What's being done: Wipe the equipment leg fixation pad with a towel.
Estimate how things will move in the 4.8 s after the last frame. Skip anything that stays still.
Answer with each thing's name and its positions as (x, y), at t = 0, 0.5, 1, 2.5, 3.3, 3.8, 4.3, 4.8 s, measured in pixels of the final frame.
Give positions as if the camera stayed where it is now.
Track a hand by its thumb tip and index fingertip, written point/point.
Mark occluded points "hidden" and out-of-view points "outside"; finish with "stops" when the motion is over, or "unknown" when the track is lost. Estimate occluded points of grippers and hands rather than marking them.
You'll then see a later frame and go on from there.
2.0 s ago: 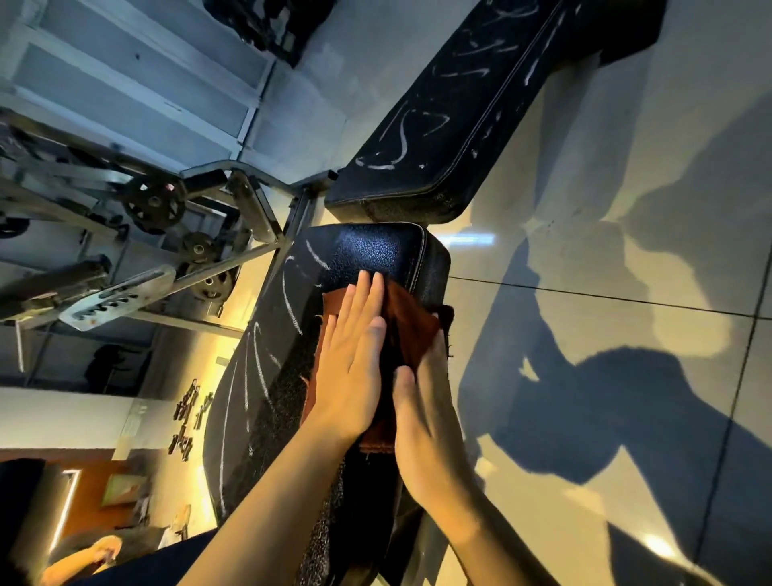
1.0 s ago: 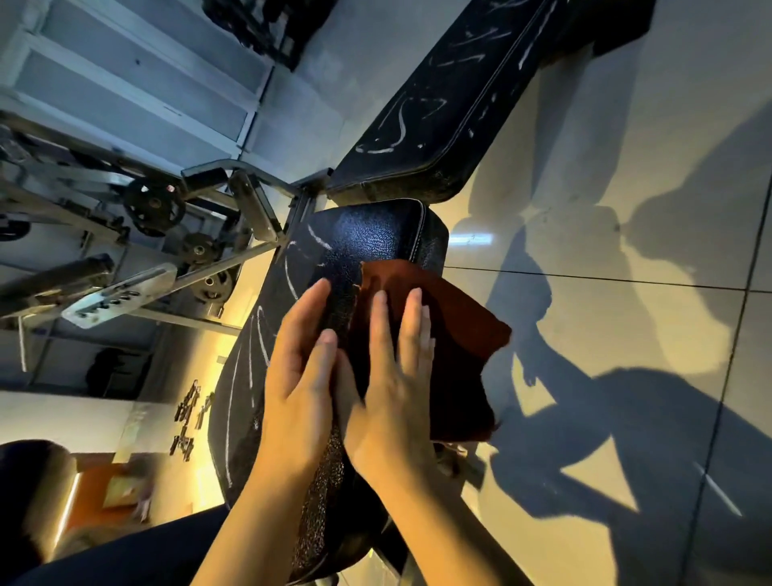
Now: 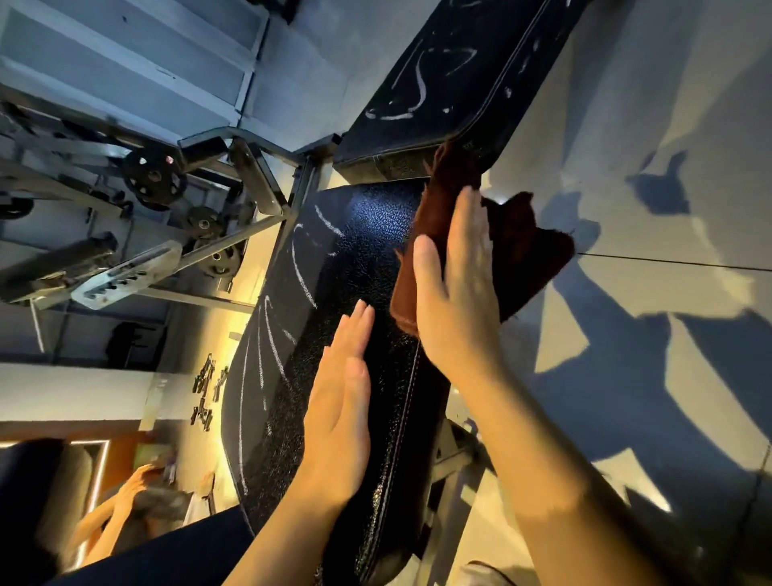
reddish-brown towel: (476, 248) (479, 255) (478, 248) (466, 401) (419, 492) (449, 296) (396, 556) (407, 321)
right hand: (423, 238)/(470, 186) (406, 254)/(465, 195) (405, 228)/(472, 168) (383, 396)/(438, 317) (344, 487)/(411, 416) (400, 296)/(459, 249) (332, 532)/(399, 482) (390, 341)/(429, 283)

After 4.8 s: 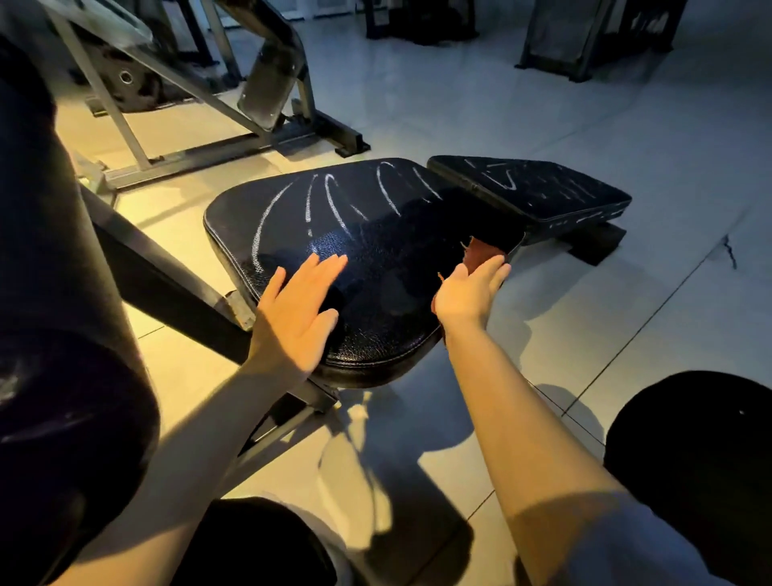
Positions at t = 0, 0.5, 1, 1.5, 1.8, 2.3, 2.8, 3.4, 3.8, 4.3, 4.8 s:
reddish-brown towel: (475, 266) (402, 331) (354, 336) (388, 353) (389, 338) (390, 348) (380, 361) (383, 371) (351, 343) (347, 344) (386, 345)
left hand: (324, 309)/(338, 252) (277, 336)/(288, 306) (247, 389)/(243, 360) (264, 329)/(289, 335) (259, 327)/(272, 320) (311, 371)/(266, 312) (242, 374)/(193, 329) unknown
right hand: (463, 267)/(500, 259) (369, 365)/(366, 315) (288, 337)/(288, 283) (373, 389)/(388, 303) (330, 379)/(351, 302) (372, 382)/(358, 313) (329, 371)/(337, 298) (354, 383)/(344, 316) (268, 310)/(288, 265) (273, 315)/(308, 265) (346, 312)/(370, 259)

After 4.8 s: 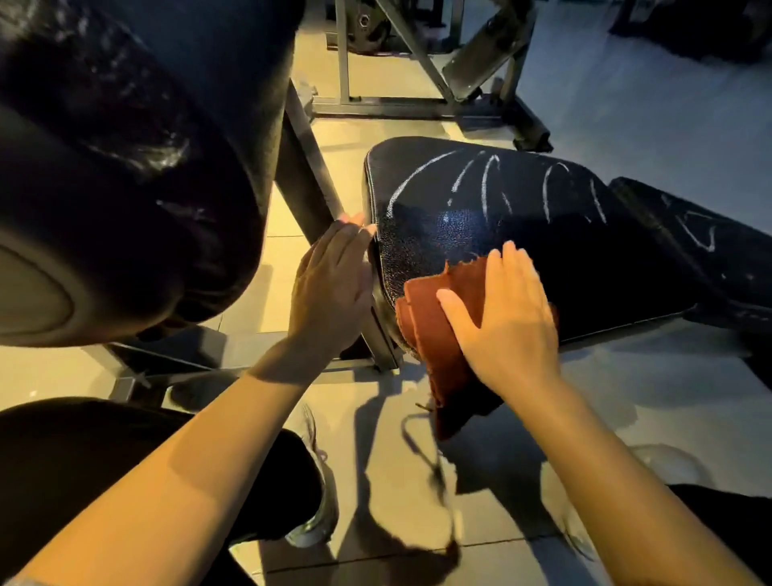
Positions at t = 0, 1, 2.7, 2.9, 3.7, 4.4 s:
reddish-brown towel: (468, 338) (521, 319) (560, 315) (571, 316) (551, 304) (472, 309)
left hand: (365, 262)/(363, 238) (454, 244)/(452, 211) unknown
right hand: (446, 287)/(495, 250) (472, 269)/(494, 225) (546, 274)/(568, 233) (542, 264)/(565, 231) (503, 249)/(526, 216) (499, 273)/(492, 254)

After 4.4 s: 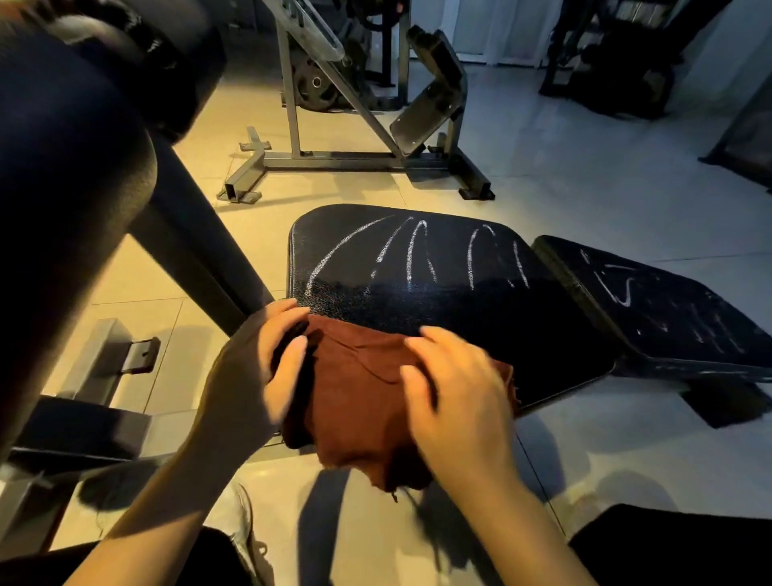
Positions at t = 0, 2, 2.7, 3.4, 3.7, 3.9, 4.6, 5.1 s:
reddish-brown towel: (386, 399) (388, 479) (368, 380) (470, 367) (427, 359) (440, 366) (506, 362) (496, 351)
left hand: (301, 334)/(302, 307) (283, 460)/(277, 427) (266, 360)/(264, 351) (377, 352)/(371, 344) (394, 362)/(377, 348) (406, 349)/(388, 336) (451, 355)/(426, 341) (446, 348)/(428, 336)
right hand: (408, 362)/(406, 336) (524, 381)/(511, 381) (326, 315)/(335, 285) (456, 307)/(456, 282) (379, 314)/(369, 285) (420, 303)/(412, 281) (511, 295)/(515, 274) (472, 303)/(470, 280)

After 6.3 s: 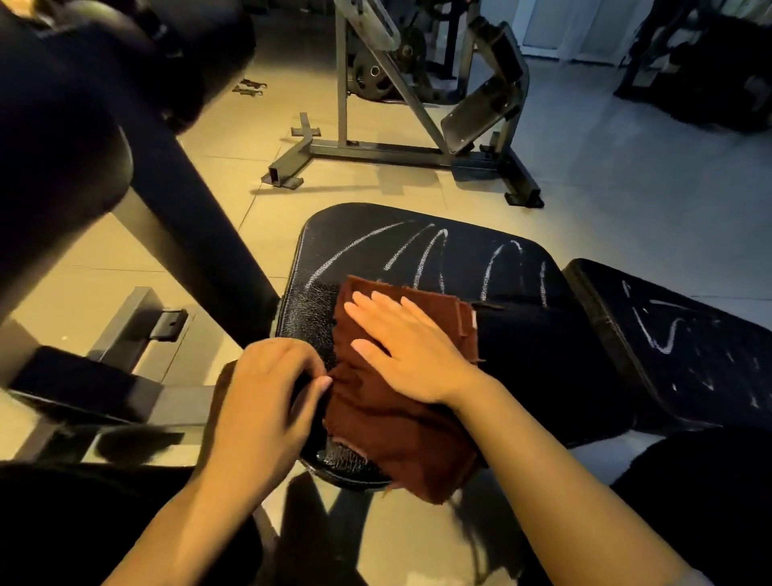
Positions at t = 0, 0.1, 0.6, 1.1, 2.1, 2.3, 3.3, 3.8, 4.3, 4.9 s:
reddish-brown towel: (401, 384) (361, 383) (313, 383) (394, 370) (723, 496) (752, 506) (661, 377) (722, 407) (669, 384) (669, 385)
left hand: (331, 375)/(321, 383) (276, 357)/(273, 364) (215, 349)/(212, 344) (321, 390)/(334, 361) (713, 436)/(738, 427) (693, 455)/(716, 450) (639, 385)/(594, 351) (639, 370)/(592, 333) (636, 367)/(595, 333) (639, 369)/(605, 339)
right hand: (355, 337)/(344, 296) (312, 337)/(305, 293) (262, 325)/(254, 323) (455, 296)/(442, 307) outside/(768, 485) outside (621, 339)/(622, 305) (712, 362)/(714, 344) (635, 355)/(620, 317) (628, 354)/(617, 315)

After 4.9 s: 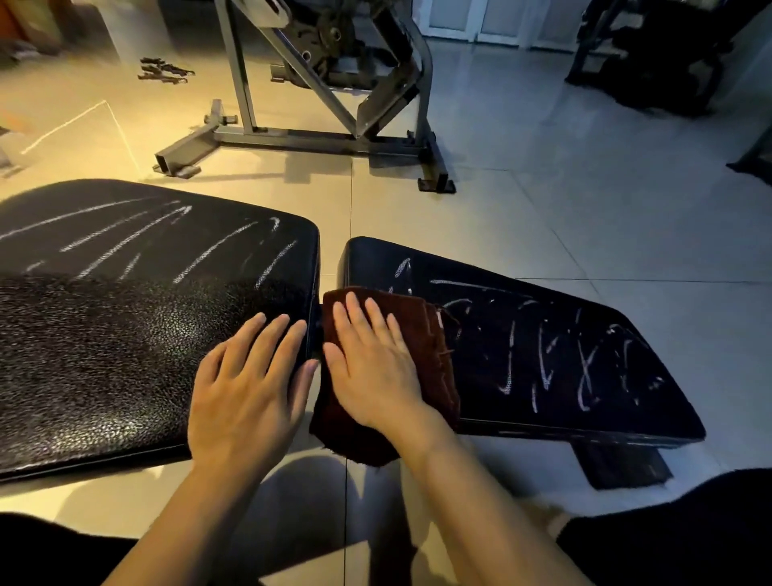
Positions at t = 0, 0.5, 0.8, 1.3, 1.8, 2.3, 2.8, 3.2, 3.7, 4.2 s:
reddish-brown towel: (386, 372) (479, 386) (393, 370) (464, 385) (401, 377) (399, 385) (400, 390) (405, 390) (421, 391) (420, 379)
left hand: (305, 355)/(289, 322) (330, 372)/(292, 324) (318, 364)/(289, 322) (317, 364)/(289, 327) (316, 361)/(291, 326) (312, 363)/(291, 327) stops
right hand: (333, 338)/(341, 295) (460, 353)/(474, 324) (338, 346)/(341, 300) (434, 359)/(451, 328) (355, 346)/(363, 305) (353, 369)/(371, 325) (359, 385)/(375, 334) (360, 396)/(380, 342) (372, 364)/(380, 325) (382, 334)/(390, 301)

